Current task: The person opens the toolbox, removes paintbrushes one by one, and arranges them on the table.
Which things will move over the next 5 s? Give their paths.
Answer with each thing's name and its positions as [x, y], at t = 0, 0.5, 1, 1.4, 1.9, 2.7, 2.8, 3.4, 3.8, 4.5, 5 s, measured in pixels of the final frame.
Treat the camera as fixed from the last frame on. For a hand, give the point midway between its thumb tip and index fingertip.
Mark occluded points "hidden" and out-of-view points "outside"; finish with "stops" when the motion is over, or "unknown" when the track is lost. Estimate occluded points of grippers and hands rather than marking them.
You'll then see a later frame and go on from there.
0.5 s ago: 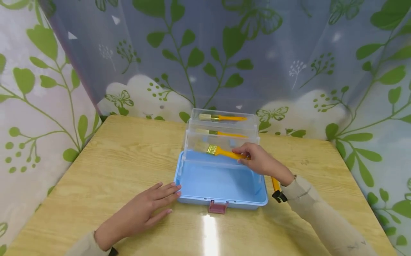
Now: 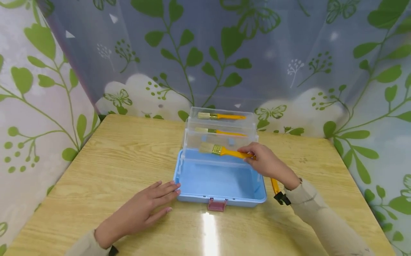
wide paintbrush with orange handle: [227, 151] [233, 152] [239, 151] [242, 152] [250, 150] [259, 154] [259, 155] [257, 156] [263, 155] [287, 154] [296, 154]
right hand: [239, 155] [245, 156] [250, 155] [254, 155] [262, 154] [271, 158] [270, 159] [266, 162] [273, 162] [294, 163] [302, 165]

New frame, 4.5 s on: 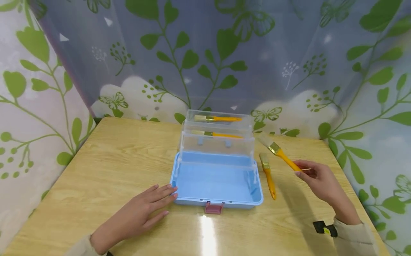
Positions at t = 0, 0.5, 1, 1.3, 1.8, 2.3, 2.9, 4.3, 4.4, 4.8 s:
wide paintbrush with orange handle: [283, 156] [292, 156] [292, 156] [292, 160] [293, 164] [288, 167] [283, 169] [284, 176] [283, 179] [283, 179]
right hand: [290, 165] [298, 166] [297, 168] [297, 169] [297, 173] [295, 177] [286, 180] [284, 180] [286, 179] [277, 172]

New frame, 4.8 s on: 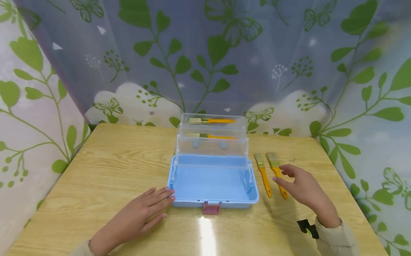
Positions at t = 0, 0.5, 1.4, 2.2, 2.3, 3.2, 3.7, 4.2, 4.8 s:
right hand: [271, 171] [247, 147] [227, 120] [220, 132] [220, 133] [224, 136] stops

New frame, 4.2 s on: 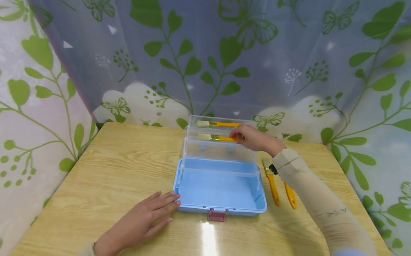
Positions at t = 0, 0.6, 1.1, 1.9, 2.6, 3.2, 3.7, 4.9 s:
narrow paintbrush with orange handle: [222, 138] [224, 134] [225, 129] [225, 129] [231, 123] [237, 125] [243, 130] [258, 142]
right hand: [232, 140] [231, 138] [232, 136] [232, 136] [237, 132] [242, 135] [247, 139] [260, 154]

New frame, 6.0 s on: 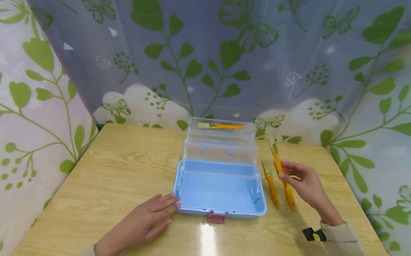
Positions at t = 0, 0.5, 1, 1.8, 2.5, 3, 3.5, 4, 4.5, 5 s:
narrow paintbrush with orange handle: [277, 158] [284, 162] [289, 165] [298, 171] [302, 176] [300, 182] [298, 182] [298, 182] [302, 189] hidden
right hand: [276, 167] [281, 172] [285, 174] [293, 179] [297, 183] [298, 187] [297, 189] [296, 188] [281, 173] [250, 134]

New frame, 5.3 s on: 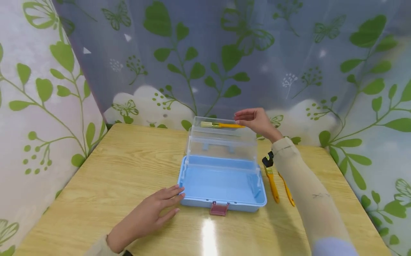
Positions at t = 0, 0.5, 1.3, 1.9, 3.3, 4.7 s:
small narrow paintbrush with orange handle: [222, 125] [222, 125] [225, 126] [226, 127] [227, 124] [232, 120]
right hand: [234, 120] [226, 123] [231, 128] [231, 128] [233, 128] [238, 124]

